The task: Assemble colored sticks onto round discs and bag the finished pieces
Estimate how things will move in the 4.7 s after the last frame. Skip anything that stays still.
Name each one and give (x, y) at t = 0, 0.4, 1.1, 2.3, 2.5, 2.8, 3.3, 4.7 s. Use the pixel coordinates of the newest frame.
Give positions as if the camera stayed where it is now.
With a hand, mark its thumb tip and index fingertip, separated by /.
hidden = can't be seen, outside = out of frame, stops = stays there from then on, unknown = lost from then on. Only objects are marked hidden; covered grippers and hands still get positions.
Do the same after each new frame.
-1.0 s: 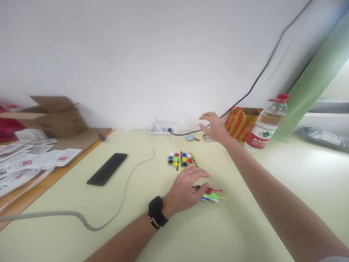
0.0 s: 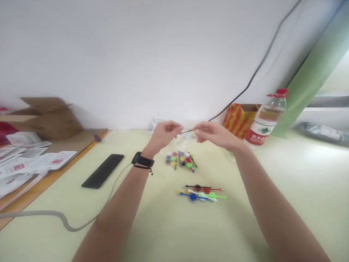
clear plastic bag: (184, 147) (188, 146) (189, 139) (187, 136) (187, 136) (188, 132) (185, 132) (186, 138)
left hand: (185, 128)/(184, 130) (184, 122)/(179, 128) (183, 134)/(182, 134) (174, 125)/(174, 129) (172, 123)/(172, 129) (173, 123)/(172, 128) (173, 123)/(173, 126) (182, 153)/(189, 146)
right hand: (195, 136)/(194, 134) (198, 130)/(198, 132) (196, 144)/(195, 141) (197, 137)/(199, 132) (200, 136)/(201, 135) (197, 137)/(201, 131) (201, 123)/(196, 129) (220, 118)/(188, 129)

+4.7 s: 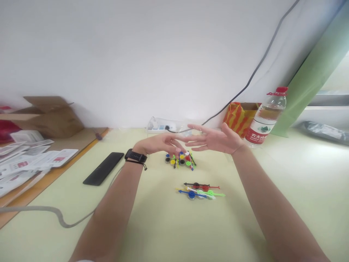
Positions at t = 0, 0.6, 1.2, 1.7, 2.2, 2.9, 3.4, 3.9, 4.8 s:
clear plastic bag: (184, 136) (187, 135) (186, 136) (191, 136) (196, 138) (180, 140) (178, 139) (175, 142) (175, 151)
black arrow spinner: (196, 185) (196, 185) (196, 185) (196, 185) (196, 185) (196, 185) (195, 183) (205, 133) (170, 152)
left hand: (181, 151)/(188, 144) (181, 134)/(182, 133) (179, 134)/(179, 137) (194, 147)/(197, 122) (192, 151)/(204, 127) (178, 149)/(178, 133) (176, 144)/(179, 132) (176, 142)/(181, 136) (181, 145)/(186, 141)
right hand: (218, 117)/(187, 128) (204, 137)/(189, 136) (205, 143)/(194, 137) (202, 119)/(187, 133) (201, 117)/(190, 130) (206, 187)/(205, 180) (202, 190)/(201, 184) (210, 134)/(208, 138) (213, 174)/(212, 171)

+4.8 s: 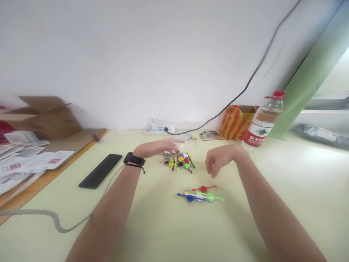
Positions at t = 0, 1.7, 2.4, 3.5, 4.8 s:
red arrow spinner: (203, 188) (194, 142) (181, 146) (175, 147) (180, 151)
white arrow spinner: (199, 195) (199, 195) (199, 195) (199, 195) (202, 130)
left hand: (180, 147)/(185, 142) (183, 149)/(191, 143) (186, 150)/(193, 142) (178, 145)/(183, 142) (182, 145)/(190, 142)
right hand: (212, 176)/(211, 173) (194, 139)/(194, 140) (188, 139)/(192, 139) (198, 156)/(203, 157) (208, 119)/(208, 122)

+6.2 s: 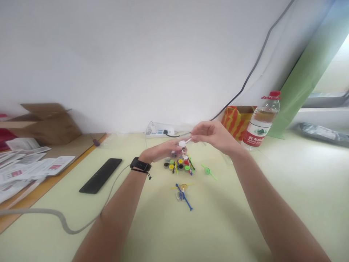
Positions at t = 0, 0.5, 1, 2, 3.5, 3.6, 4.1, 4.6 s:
clear plastic bag: (176, 154) (177, 154) (177, 155) (176, 135) (187, 153) (186, 152) (189, 155) (182, 138)
red arrow spinner: hidden hidden hidden (178, 137) (188, 152) (188, 151) (191, 152) (178, 142)
white arrow spinner: (182, 143) (182, 147) (178, 153) hidden hidden hidden hidden hidden
yellow arrow spinner: (184, 186) (184, 186) (184, 186) (183, 187) (196, 151) (195, 156) (196, 158) (188, 143)
left hand: (185, 148)/(194, 142) (185, 149)/(193, 144) (182, 140)/(192, 143) (183, 143)/(183, 135) (194, 164)/(195, 159) (194, 164)/(197, 158) (193, 170)/(192, 166) (187, 153)/(189, 146)
right hand: (193, 140)/(193, 137) (191, 143)/(191, 140) (191, 141)/(187, 142) (185, 197)/(185, 188) (201, 140)/(201, 141) (200, 137)/(202, 141) (204, 138)/(205, 142) (206, 149)/(209, 151)

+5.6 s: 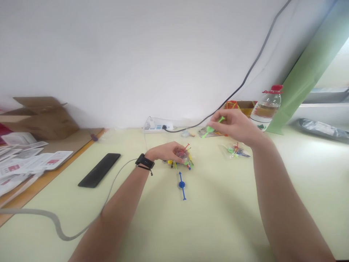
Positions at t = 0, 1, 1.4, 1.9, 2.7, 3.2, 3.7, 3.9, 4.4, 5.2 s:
clear plastic bag: (184, 154) (186, 149) (185, 149) (184, 136) (185, 143) (185, 155) (186, 152) (186, 151) (188, 147) (182, 180)
red arrow spinner: (182, 153) (183, 150) (182, 150) (181, 138) (180, 143) hidden hidden hidden hidden (177, 183)
yellow arrow spinner: (189, 156) (190, 155) (190, 155) (189, 140) (189, 145) (188, 157) (190, 155) (191, 154) (192, 151) (186, 189)
green arrow spinner: (210, 129) (197, 138) (197, 140) (191, 136) (190, 143) (189, 151) (192, 152) (192, 150) (195, 149) (190, 187)
blue arrow spinner: (182, 185) (182, 185) (182, 185) (182, 185) (179, 183) (184, 135) (185, 140) (184, 145) (187, 147) (180, 183)
left hand: (186, 164)/(188, 158) (188, 160)/(189, 155) (188, 161)/(190, 156) (188, 149)/(191, 140) (190, 153)/(191, 144) (186, 162)/(190, 154) (189, 163)/(194, 153) (189, 161)/(193, 153) (190, 158)/(196, 146) (187, 172)/(190, 169)
right hand: (209, 125)/(214, 128) (202, 134)/(201, 131) (203, 135)/(201, 132) (200, 118)/(201, 120) (184, 197)/(181, 194) (190, 131)/(189, 128) (190, 134)/(189, 138) (190, 138)/(188, 140) (200, 141)/(200, 141) (193, 166)/(193, 168)

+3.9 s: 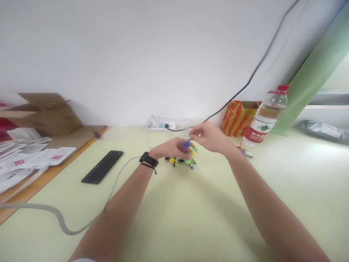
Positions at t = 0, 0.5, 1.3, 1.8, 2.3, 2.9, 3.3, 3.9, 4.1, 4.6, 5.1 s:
clear plastic bag: (189, 150) (191, 147) (184, 179) (188, 180) (187, 181) (188, 191) (187, 188) (185, 185) (185, 189) (186, 192) (186, 188)
red arrow spinner: hidden hidden (179, 182) (182, 183) (182, 184) (183, 194) (183, 192) (180, 188) (181, 192) (181, 194) (182, 191)
white arrow spinner: hidden hidden (181, 191) (185, 192) (185, 194) (188, 207) (186, 203) (184, 199) (184, 204) (184, 206) (186, 202)
yellow arrow spinner: (193, 154) (195, 150) (188, 188) (191, 187) (191, 189) (194, 199) (192, 196) (190, 193) (191, 197) (191, 200) (192, 195)
green arrow spinner: (195, 150) (198, 148) (193, 186) (196, 183) (196, 185) (197, 194) (196, 191) (194, 187) (194, 192) (196, 194) (196, 191)
blue arrow spinner: (187, 144) (190, 146) (183, 181) (186, 183) (186, 186) (188, 195) (187, 192) (185, 188) (186, 192) stops
left hand: (191, 160)/(195, 152) (193, 157)/(199, 146) (189, 171)/(192, 169) (185, 169)/(181, 171) (181, 165)/(177, 169) (181, 169)/(174, 170) (179, 167)/(181, 166) (181, 167)/(181, 163) (183, 169)/(183, 165) (185, 171)/(187, 171) (184, 170)/(185, 168)
right hand: (193, 137)/(190, 140) (204, 140)/(203, 140) (195, 165)/(195, 167) (195, 166)/(192, 167) (199, 166)/(195, 168) (196, 171)/(193, 168) (199, 167)/(195, 167) (196, 167)/(194, 164) (195, 168)/(193, 172) (192, 168)/(192, 175) (193, 171)/(195, 173)

